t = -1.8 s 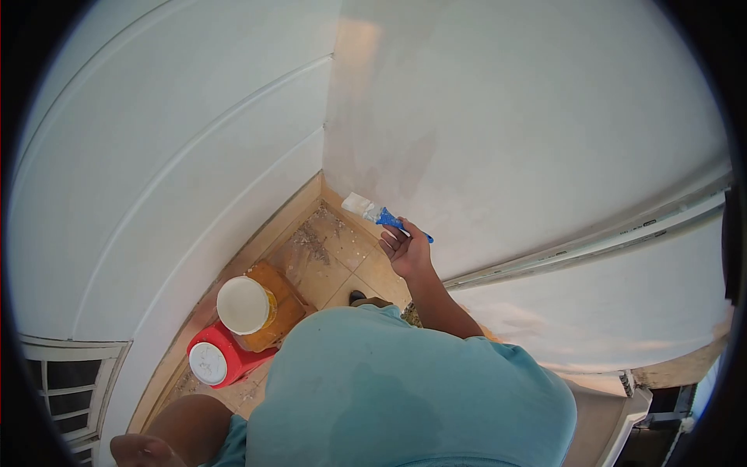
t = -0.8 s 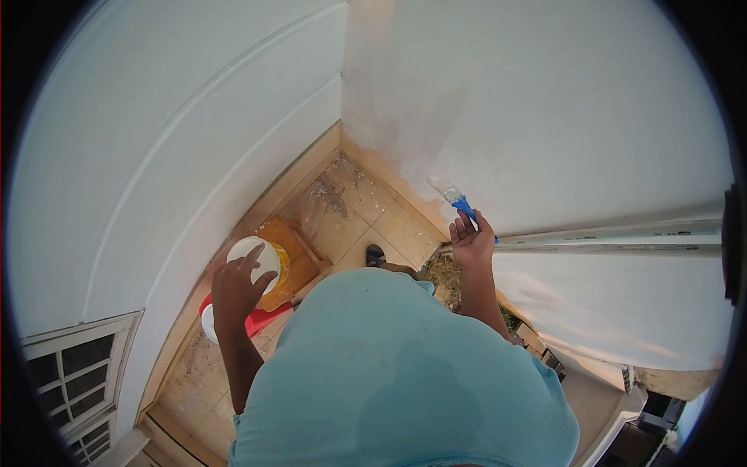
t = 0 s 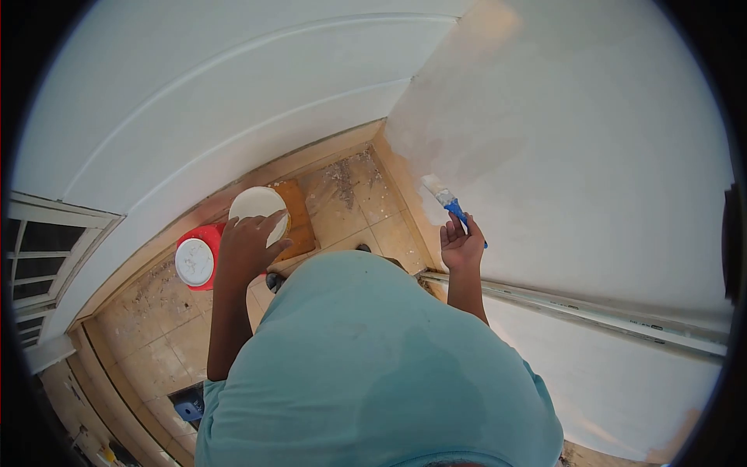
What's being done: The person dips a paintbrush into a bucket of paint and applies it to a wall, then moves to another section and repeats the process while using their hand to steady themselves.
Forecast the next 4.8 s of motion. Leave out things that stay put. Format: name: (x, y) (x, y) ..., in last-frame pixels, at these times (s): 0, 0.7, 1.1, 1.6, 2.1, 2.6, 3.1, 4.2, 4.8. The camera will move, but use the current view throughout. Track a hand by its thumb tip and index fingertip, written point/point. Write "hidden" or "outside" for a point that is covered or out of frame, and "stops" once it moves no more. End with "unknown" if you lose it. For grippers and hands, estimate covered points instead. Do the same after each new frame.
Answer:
blue-handled paintbrush: (453, 207) (451, 191) (466, 186) (461, 189) (458, 188) (455, 183) (458, 183) (457, 182) (460, 212)
left hand: (288, 244)/(283, 212) (318, 201)/(309, 194) (411, 164)/(401, 163) (428, 100)/(414, 110) (424, 112)/(417, 118) (454, 94)/(439, 87) (492, 61)/(459, 45) (556, 155)/(574, 134) (281, 260)/(272, 248)
right hand: (470, 218)/(465, 215) (469, 194)/(463, 193) (481, 184)/(474, 185) (476, 187)/(470, 189) (473, 186)/(468, 188) (470, 182)/(464, 184) (472, 181)/(465, 182) (470, 185)/(464, 184) (476, 218)/(469, 215)

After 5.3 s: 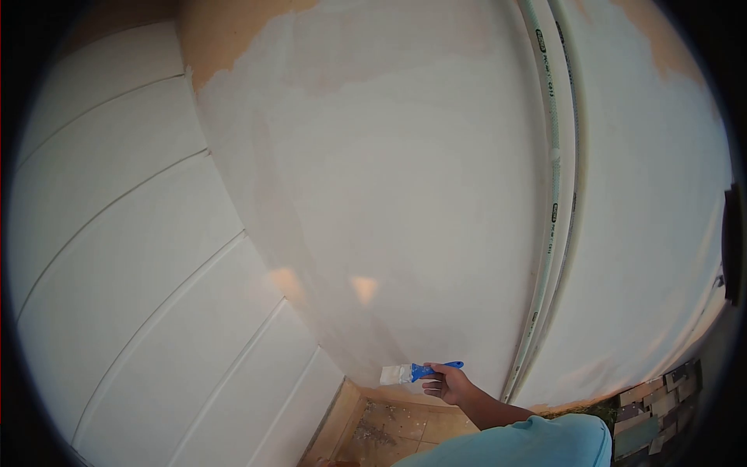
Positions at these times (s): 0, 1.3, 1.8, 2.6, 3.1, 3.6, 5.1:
blue-handled paintbrush: (420, 372) (475, 355) (519, 318) (666, 320) (661, 307) (656, 308) (647, 328)
left hand: (340, 464)/(332, 459) (354, 447)/(345, 452) (333, 438)/(324, 429) (401, 82)/(362, 38) (350, 59)/(294, 47) (429, 156)/(401, 116) (453, 262)/(464, 234)
right hand: (444, 364)/(433, 365) (494, 349)/(485, 349) (545, 305)/(529, 312) (686, 328)/(670, 318) (682, 315)/(666, 309) (674, 315)/(665, 310) (669, 338)/(656, 330)

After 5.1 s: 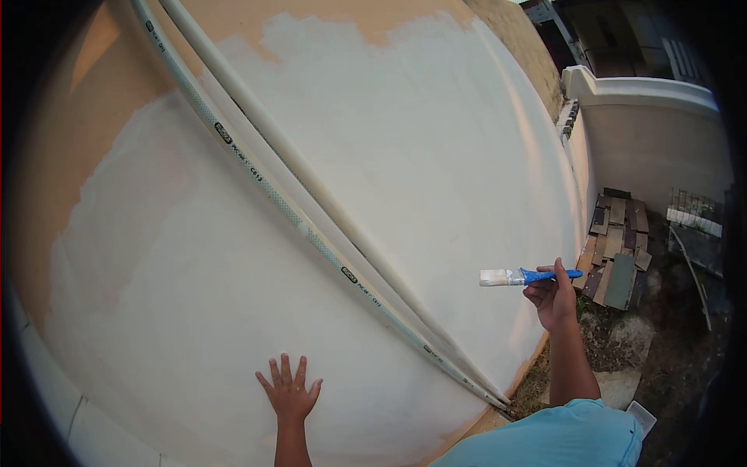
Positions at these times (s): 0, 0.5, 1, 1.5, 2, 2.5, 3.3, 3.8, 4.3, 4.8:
blue-handled paintbrush: (530, 277) (426, 462) outside outside outside outside outside outside outside outside
left hand: (318, 381)/(303, 357) outside unknown
right hand: (561, 260)/(541, 268) (435, 451)/(427, 452) outside outside outside outside outside outside outside outside

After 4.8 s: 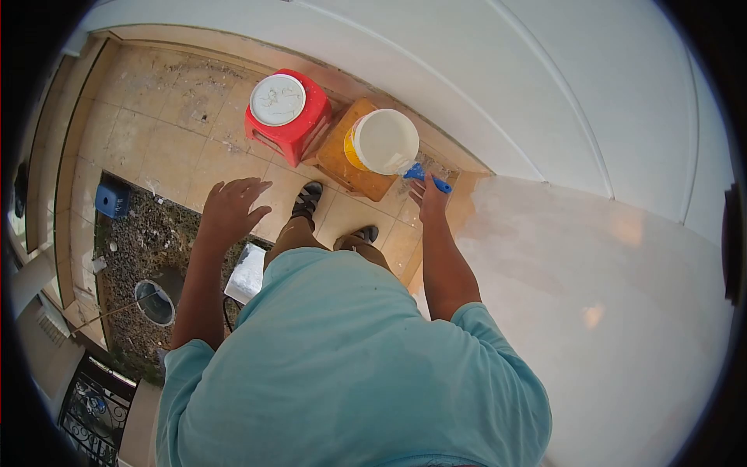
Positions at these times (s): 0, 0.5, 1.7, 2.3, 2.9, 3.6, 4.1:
blue-handled paintbrush: (417, 172) (453, 199) outside outside outside outside outside
left hand: (265, 210)/(267, 183) (299, 197)/(306, 170) (447, 392)/(458, 400) (438, 395)/(455, 399) (433, 428)/(437, 427) (426, 436)/(429, 434) (406, 452)/(408, 451)
right hand: (429, 173)/(427, 173) (478, 214)/(456, 211) outside outside outside outside outside

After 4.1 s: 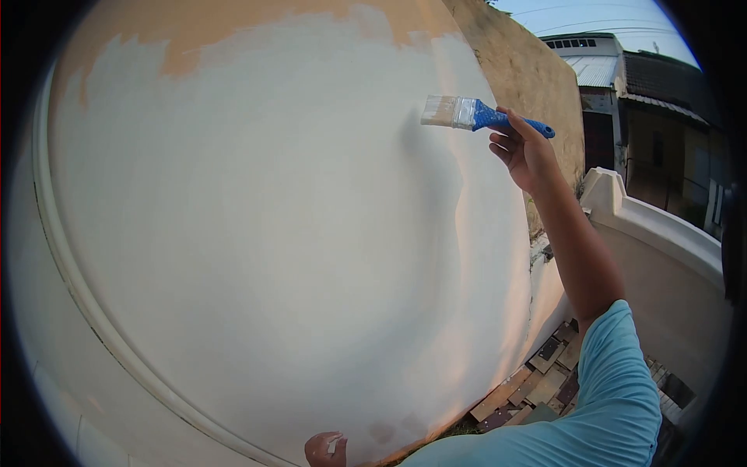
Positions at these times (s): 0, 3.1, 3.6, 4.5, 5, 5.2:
blue-handled paintbrush: (486, 117) hidden hidden hidden (499, 48) (512, 70)

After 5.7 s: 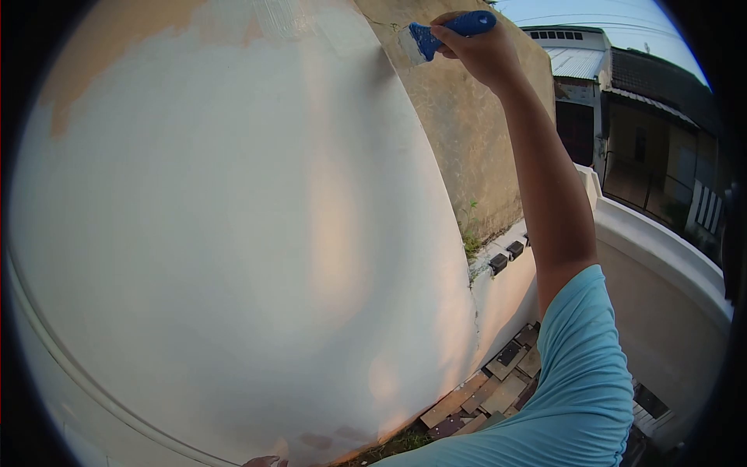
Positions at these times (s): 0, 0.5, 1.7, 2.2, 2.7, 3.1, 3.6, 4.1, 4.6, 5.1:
blue-handled paintbrush: (428, 39) (417, 68) hidden outside outside (325, 6) outside (294, 4) (244, 32) (180, 5)
left hand: (285, 461)/(277, 460) outside (285, 465)/(277, 465) (270, 460)/(263, 460) (273, 465)/(266, 464) outside (283, 463)/(274, 462) outside outside (138, 217)/(100, 171)
right hand: (431, 31)/(431, 29) (426, 61)/(420, 51) outside outside outside (343, 3)/outside outside outside (250, 13)/(246, 10) outside

